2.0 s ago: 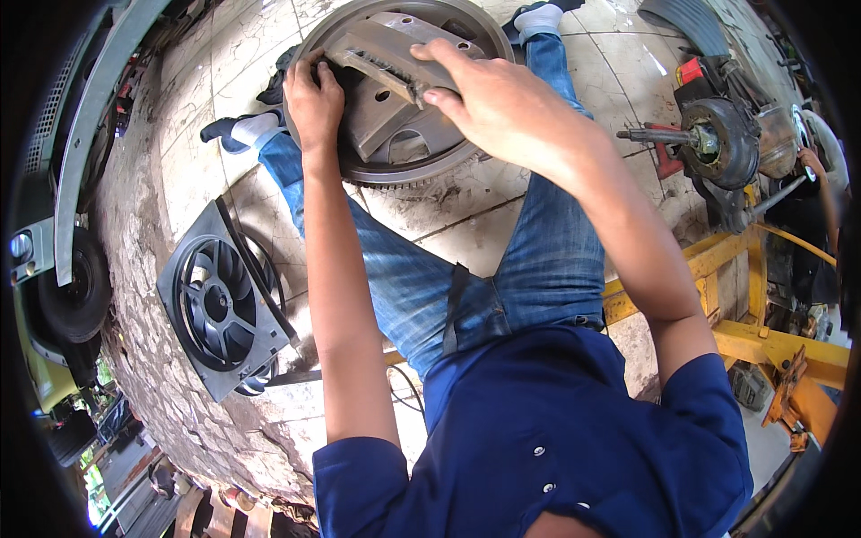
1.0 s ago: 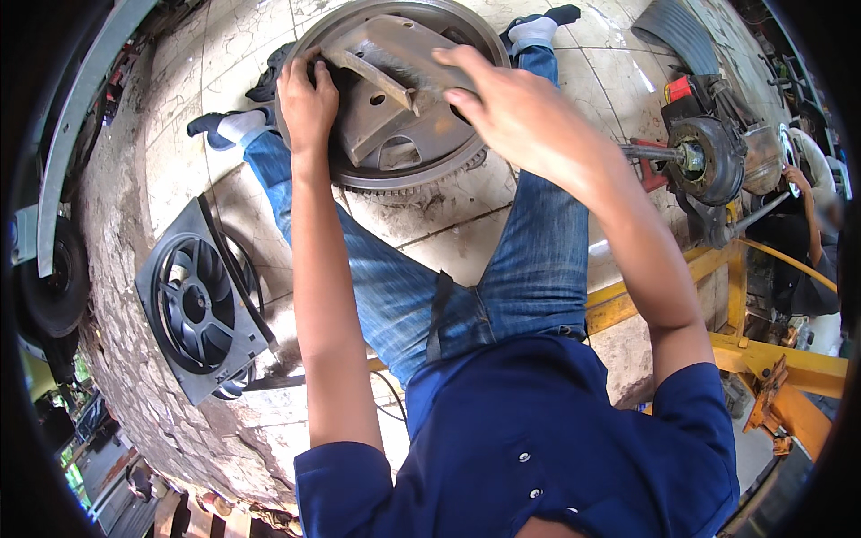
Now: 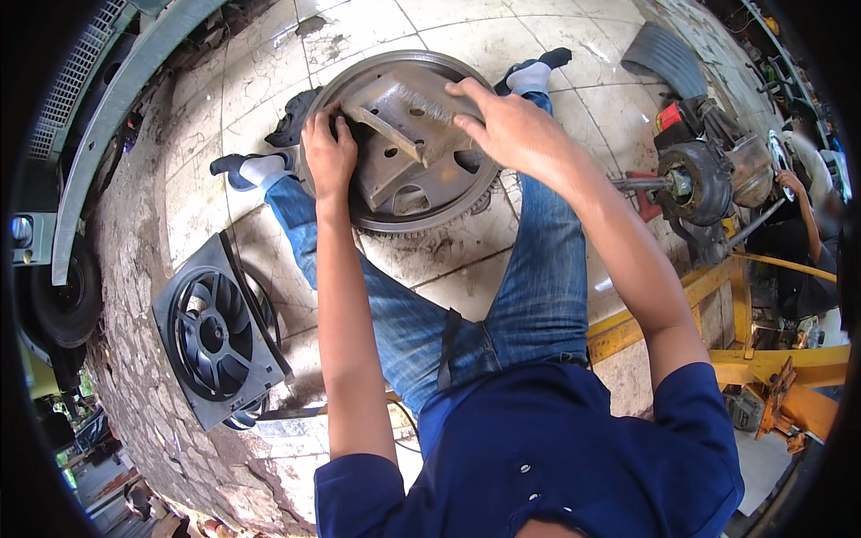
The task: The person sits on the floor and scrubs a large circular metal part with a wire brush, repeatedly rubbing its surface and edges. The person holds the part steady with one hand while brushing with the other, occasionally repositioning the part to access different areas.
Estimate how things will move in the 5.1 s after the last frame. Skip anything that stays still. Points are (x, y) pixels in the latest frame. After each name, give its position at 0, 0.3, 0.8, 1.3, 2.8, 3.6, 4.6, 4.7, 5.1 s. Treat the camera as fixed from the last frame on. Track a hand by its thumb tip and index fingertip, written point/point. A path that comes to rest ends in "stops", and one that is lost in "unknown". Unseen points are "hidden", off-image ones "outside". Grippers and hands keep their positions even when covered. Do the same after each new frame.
wooden-handled wire brush: (437, 91) (436, 105) (442, 109) (441, 98) (436, 119) (424, 133) (421, 105) (416, 100) (397, 66)
right hand: (462, 120)/(461, 94) (467, 139)/(465, 114) (475, 139)/(468, 110) (472, 134)/(463, 103) (449, 167)/(450, 127) (454, 187)/(446, 136) (442, 131)/(430, 93) (437, 121)/(423, 84) (406, 88)/(401, 63)

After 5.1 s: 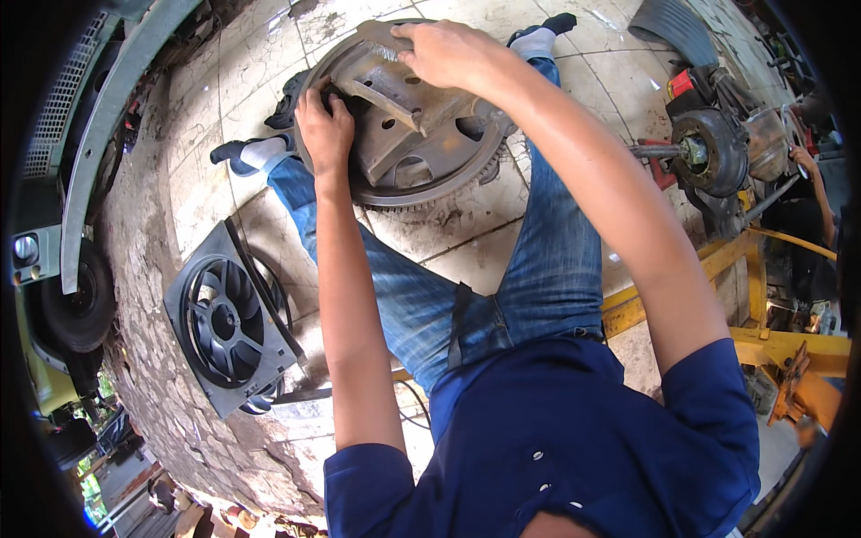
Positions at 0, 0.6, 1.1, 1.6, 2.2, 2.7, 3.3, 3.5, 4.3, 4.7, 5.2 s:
wooden-handled wire brush: (387, 38) (363, 48) (368, 53) (408, 32) (414, 57) (434, 47) (424, 73) (431, 69) (411, 88) (413, 80) (394, 100)
left hand: (332, 95)/(326, 78) (331, 99)/(301, 76) (326, 106)/(298, 83) (334, 102)/(307, 80) (338, 97)/(315, 76) (334, 101)/(309, 80) (337, 100)/(314, 78) (337, 98)/(317, 80) (332, 99)/(323, 81) stops
right hand: (398, 60)/(392, 35) (372, 64)/(368, 43) (394, 72)/(385, 48) (426, 54)/(412, 27) (454, 79)/(437, 34) (506, 69)/(479, 35) (468, 86)/(455, 66) (472, 88)/(454, 61) (449, 108)/(436, 78) (448, 111)/(440, 77) (450, 148)/(425, 105)

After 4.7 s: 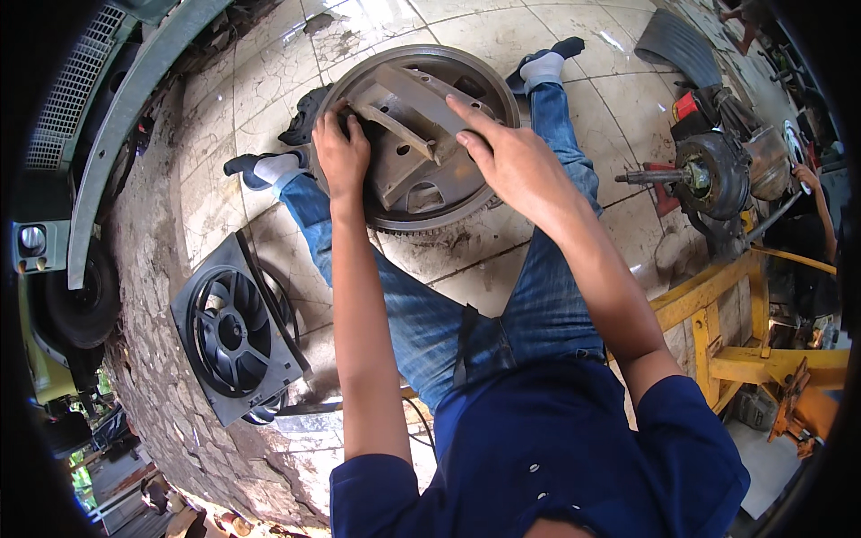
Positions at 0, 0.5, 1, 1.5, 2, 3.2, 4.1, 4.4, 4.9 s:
wooden-handled wire brush: (430, 106) (412, 124) (433, 104) (407, 121) (432, 96) (431, 121) (416, 119) (429, 126) (418, 120)
right hand: (463, 138)/(456, 104) (464, 174)/(441, 131) (477, 163)/(457, 111) (458, 175)/(432, 130) (478, 149)/(451, 101) (471, 154)/(448, 105) (453, 156)/(437, 114) (467, 159)/(451, 123) (458, 160)/(442, 117)

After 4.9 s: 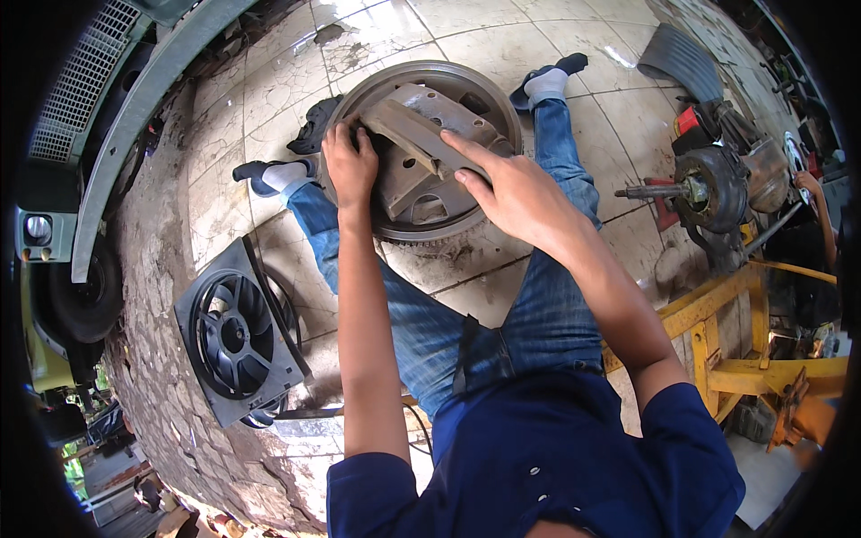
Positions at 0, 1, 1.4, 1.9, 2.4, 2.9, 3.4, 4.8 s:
wooden-handled wire brush: (425, 136) (422, 140) (435, 135) (421, 139) (437, 146) (434, 148) (444, 145) (440, 145)
right hand: (462, 175)/(448, 133) (462, 172)/(450, 133) (470, 164)/(457, 134) (457, 170)/(448, 136) (470, 181)/(459, 141) (470, 182)/(459, 138) (482, 179)/(471, 136) (480, 175)/(468, 138)

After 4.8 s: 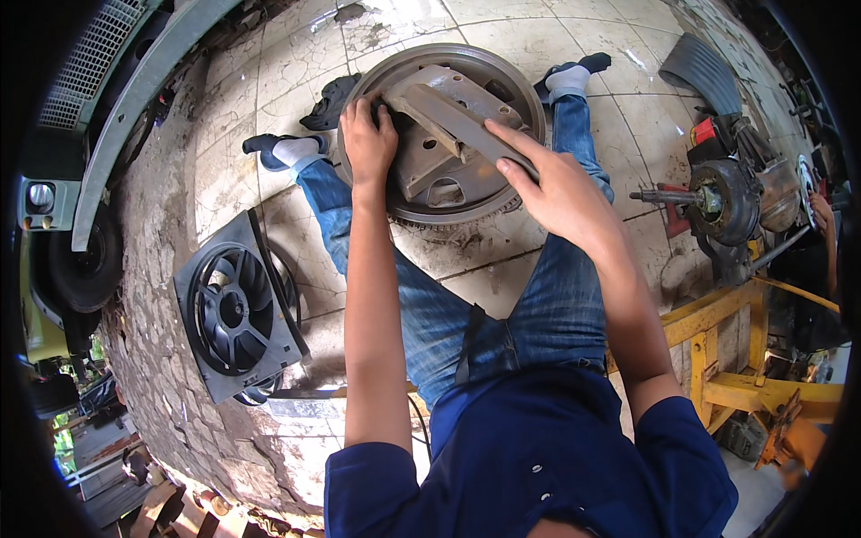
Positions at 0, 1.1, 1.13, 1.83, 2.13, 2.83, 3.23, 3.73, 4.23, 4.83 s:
wooden-handled wire brush: (464, 126) (447, 93) (447, 93) (446, 83) (499, 114) (503, 116) (452, 77) (492, 98) (484, 97) (446, 86)
right hand: (503, 160)/(493, 123) (480, 116)/(475, 91) (478, 115)/(473, 91) (476, 101)/(469, 76) (533, 149)/(524, 118) (536, 151)/(530, 119) (475, 92)/(471, 67) (523, 127)/(515, 103) (516, 126)/(510, 100) (470, 103)/(465, 78)

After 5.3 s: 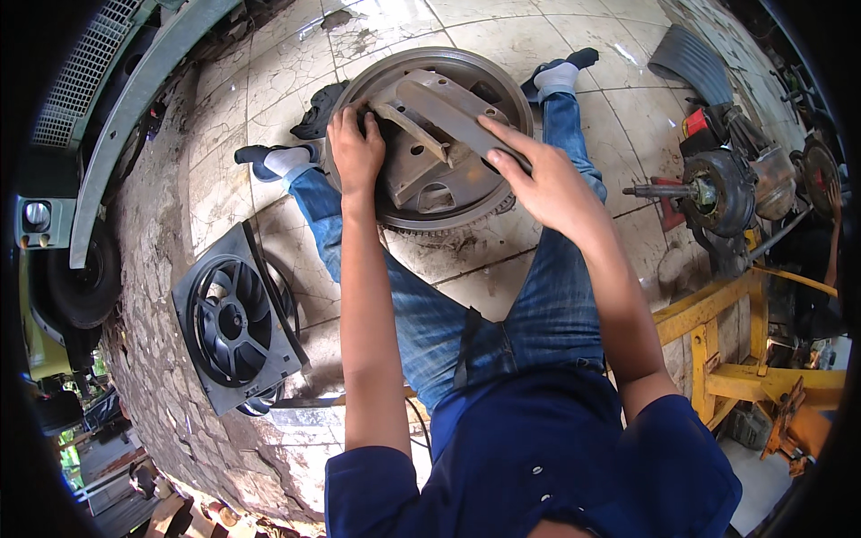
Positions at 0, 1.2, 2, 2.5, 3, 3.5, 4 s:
wooden-handled wire brush: (459, 124) (479, 123) (503, 114) (468, 103) (445, 94) stops
right hand: (493, 152)/(483, 120) (515, 151)/(506, 122) (548, 132)/(533, 115) (507, 117)/(494, 98) (474, 101)/(468, 86) (467, 97)/(464, 83) (474, 111)/(468, 91)

